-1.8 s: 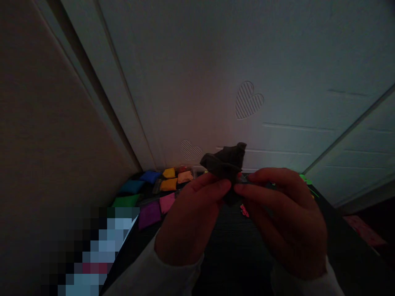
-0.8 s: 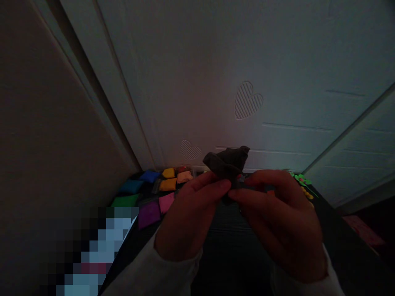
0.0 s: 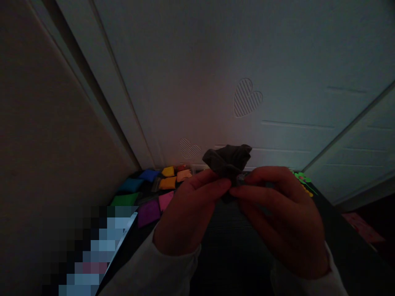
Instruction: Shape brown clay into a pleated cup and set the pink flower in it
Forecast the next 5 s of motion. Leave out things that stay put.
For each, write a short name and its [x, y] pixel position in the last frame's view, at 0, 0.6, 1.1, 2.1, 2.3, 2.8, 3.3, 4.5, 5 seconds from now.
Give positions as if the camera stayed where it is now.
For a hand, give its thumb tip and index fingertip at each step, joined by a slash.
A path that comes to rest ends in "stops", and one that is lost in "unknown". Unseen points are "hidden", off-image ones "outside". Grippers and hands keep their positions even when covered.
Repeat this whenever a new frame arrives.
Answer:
dark brown pleated clay: [228, 164] [229, 165] [227, 163] [210, 203] [214, 209] [213, 212] [213, 213] [227, 214] [225, 184]
left hand: [233, 180]/[240, 167] [235, 183]/[240, 169] [231, 178]/[236, 169] [218, 215]/[216, 203] [215, 218]/[214, 208] [216, 221]/[214, 210] [213, 209]/[212, 203] [216, 227]/[240, 205] [230, 208]/[240, 183]
right hand: [243, 199]/[232, 191] [243, 200]/[231, 195] [241, 197]/[239, 184] [234, 211]/[230, 209] [233, 207]/[231, 202] [240, 201]/[238, 197] [242, 200]/[240, 195] [261, 245]/[254, 231] [257, 228]/[243, 210]

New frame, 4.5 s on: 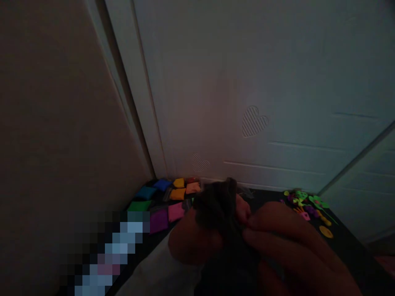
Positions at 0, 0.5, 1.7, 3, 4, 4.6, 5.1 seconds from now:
dark brown pleated clay: [225, 226] [225, 200] [217, 205] [245, 193] [260, 190] stops
left hand: [215, 235]/[239, 221] [226, 219]/[238, 200] [228, 234]/[232, 203] [233, 202]/[248, 198] [236, 203]/[238, 197] [237, 210]/[243, 203] [241, 226]/[243, 202]
right hand: [255, 260]/[240, 238] [253, 244]/[238, 223] [264, 240]/[250, 218] [248, 206]/[243, 201] [249, 207]/[244, 193] [248, 209]/[245, 192] [258, 200]/[252, 193]

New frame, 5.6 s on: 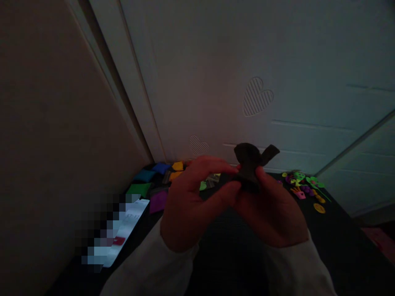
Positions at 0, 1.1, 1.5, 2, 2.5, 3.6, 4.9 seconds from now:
dark brown pleated clay: [252, 163] [265, 164] [274, 182] [267, 203] [243, 209] [250, 216] [290, 209]
left hand: [235, 186]/[240, 174] [230, 175]/[227, 170] [238, 179]/[237, 167] [235, 188]/[240, 174] [218, 179]/[223, 173] [228, 203]/[236, 193] [232, 201]/[238, 191]
right hand: [257, 169]/[249, 165] [250, 179]/[249, 165] [244, 187]/[257, 161] unknown

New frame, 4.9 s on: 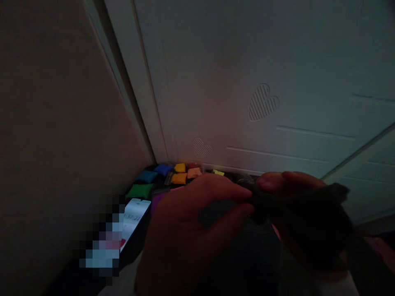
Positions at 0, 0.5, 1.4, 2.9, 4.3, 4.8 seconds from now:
dark brown pleated clay: [302, 218] [305, 220] [302, 219] [305, 221] [289, 199] [280, 196]
left hand: [241, 208]/[249, 198] [243, 206]/[252, 197] [244, 202]/[252, 203] [247, 194]/[251, 204] [240, 195]/[241, 190] [239, 191]/[238, 178]
right hand: [277, 217]/[287, 178] [275, 218]/[283, 181] [283, 214]/[273, 193] [280, 210]/[279, 190] [257, 199]/[261, 180] [250, 200]/[254, 181]

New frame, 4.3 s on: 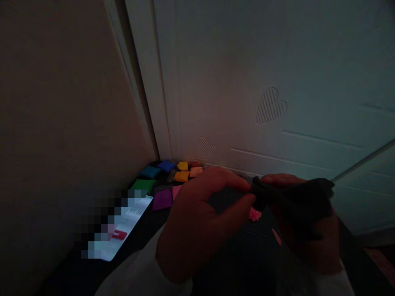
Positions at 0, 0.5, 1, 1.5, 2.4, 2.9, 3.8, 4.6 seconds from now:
dark brown pleated clay: [297, 204] [289, 200] [276, 177] [269, 183] [250, 166] [254, 172] [255, 174] [257, 177]
left hand: [248, 197]/[250, 191] [248, 192]/[247, 180] [261, 198]/[257, 178] [249, 193]/[253, 176] [249, 177]/[258, 172] [262, 194]/[270, 181] [269, 200]/[269, 184] [268, 200]/[264, 183]
right hand: [263, 202]/[270, 183] [256, 202]/[263, 183] [258, 195]/[270, 166] [253, 200]/[259, 168] [259, 200]/[264, 184] [266, 205]/[266, 193] [276, 208]/[272, 207] [279, 213]/[274, 215]

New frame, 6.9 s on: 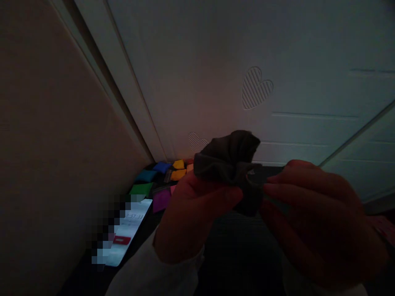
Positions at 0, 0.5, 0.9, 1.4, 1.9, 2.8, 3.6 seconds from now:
dark brown pleated clay: [230, 165] [221, 151] [233, 160] [255, 180] [249, 165] [244, 170] [243, 175]
left hand: [246, 191]/[245, 166] [228, 166]/[230, 157] [236, 178]/[238, 164] [243, 187]/[250, 170] [237, 170]/[235, 155] [239, 173]/[241, 161] [234, 170]/[240, 162]

